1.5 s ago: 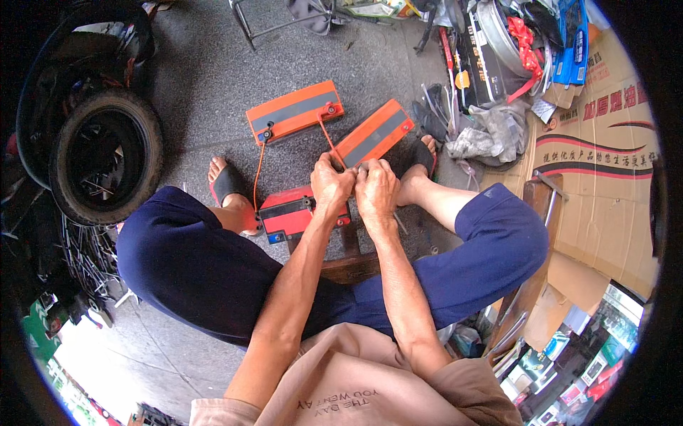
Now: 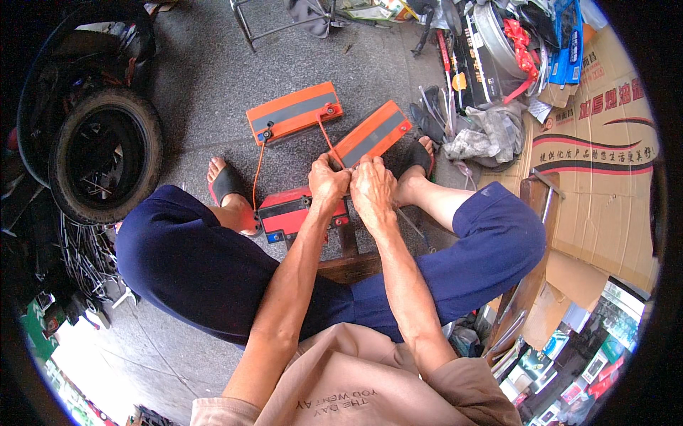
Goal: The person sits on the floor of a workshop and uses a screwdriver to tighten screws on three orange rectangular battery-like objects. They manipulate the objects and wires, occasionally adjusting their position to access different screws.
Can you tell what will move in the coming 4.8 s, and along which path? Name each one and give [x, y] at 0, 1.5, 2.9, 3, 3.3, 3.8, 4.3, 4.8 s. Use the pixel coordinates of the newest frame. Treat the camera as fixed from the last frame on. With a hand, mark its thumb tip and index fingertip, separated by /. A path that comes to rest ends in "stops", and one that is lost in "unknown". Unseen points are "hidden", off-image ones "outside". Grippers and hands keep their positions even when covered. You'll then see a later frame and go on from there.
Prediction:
red-handled screwdriver: [400, 213] [415, 176] [404, 176] [405, 177] [398, 172] stops
left hand: [350, 169]/[338, 166] [349, 169]/[337, 162] [354, 169]/[355, 160] [354, 168]/[353, 159] [350, 168]/[344, 157] [351, 170]/[344, 164] stops
right hand: [356, 170]/[363, 165] [492, 148]/[467, 149] [417, 183]/[428, 160] [416, 182]/[429, 162] [404, 182]/[419, 162] [394, 168]/[412, 150] [402, 167]/[418, 146] [406, 165]/[424, 141]

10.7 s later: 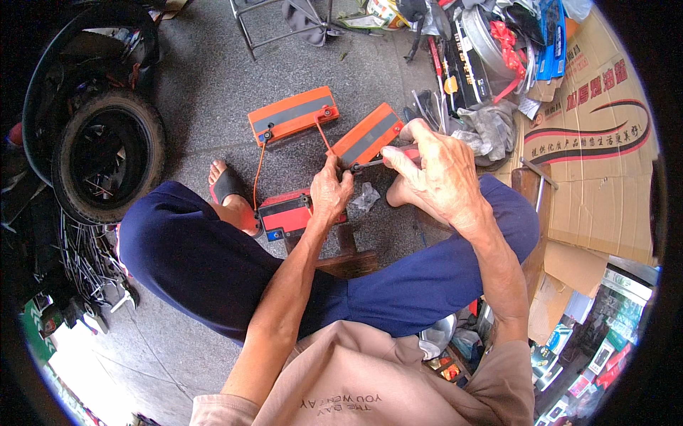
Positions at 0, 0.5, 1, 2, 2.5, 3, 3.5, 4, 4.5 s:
left hand: [347, 171]/[339, 159] [347, 172]/[338, 161] [348, 172]/[339, 161] [348, 172]/[339, 160] [347, 171]/[339, 166] [322, 151]/[319, 154] [252, 182]/[244, 176] [262, 196]/[262, 198] [253, 207]/[256, 218]
right hand: [397, 161]/[406, 134] [391, 160]/[402, 136] [396, 157]/[407, 129] [394, 162]/[400, 130] [392, 159]/[398, 129] [389, 164]/[400, 139] [397, 167]/[398, 126] [380, 158]/[399, 138] [375, 153]/[399, 140]

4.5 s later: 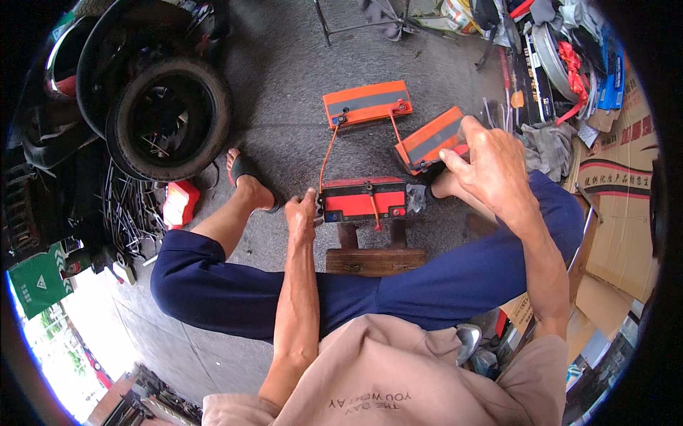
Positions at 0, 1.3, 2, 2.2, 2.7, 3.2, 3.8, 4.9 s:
red-handled screwdriver: [448, 155] [453, 154] [453, 149] [463, 159] [446, 163] [393, 185] [363, 203] hidden
left hand: [314, 187]/[314, 198] [315, 174]/[318, 178] [329, 185]/[328, 189] [337, 187]/[334, 187] [317, 191]/[313, 189] [327, 196]/[317, 193] [326, 198]/[325, 191] [330, 183]/[329, 179]
right hand: [447, 153]/[470, 144] [458, 157]/[472, 142] [465, 138]/[481, 138] [485, 132]/[492, 138] [471, 144]/[472, 144] [399, 184]/[409, 173] [361, 210]/[374, 193] [312, 212]/[299, 192]

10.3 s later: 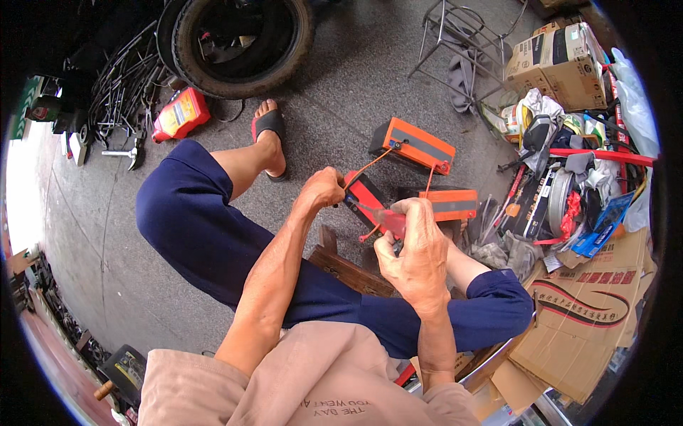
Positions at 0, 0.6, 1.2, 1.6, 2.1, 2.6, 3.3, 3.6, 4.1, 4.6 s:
red-handled screwdriver: [386, 219] [385, 221] [387, 217] [404, 228] [442, 245] [436, 239] [414, 221] [405, 230] [392, 241] [383, 250]
left hand: [334, 196]/[341, 191] [339, 199]/[344, 192] [337, 196]/[341, 191] [338, 197]/[342, 192] [355, 211]/[344, 199] [351, 196]/[343, 189] [355, 193]/[345, 193] [345, 196]/[334, 191] [336, 190]/[337, 188] [362, 171]/[355, 167]
right hand: [378, 223]/[399, 212] [378, 229]/[400, 222] [383, 222]/[404, 207] [408, 231]/[424, 224] [439, 239]/[446, 238] [433, 225]/[440, 235] [410, 207]/[414, 210] [365, 221]/[371, 216] [338, 209]/[350, 207] [346, 203]/[354, 196]

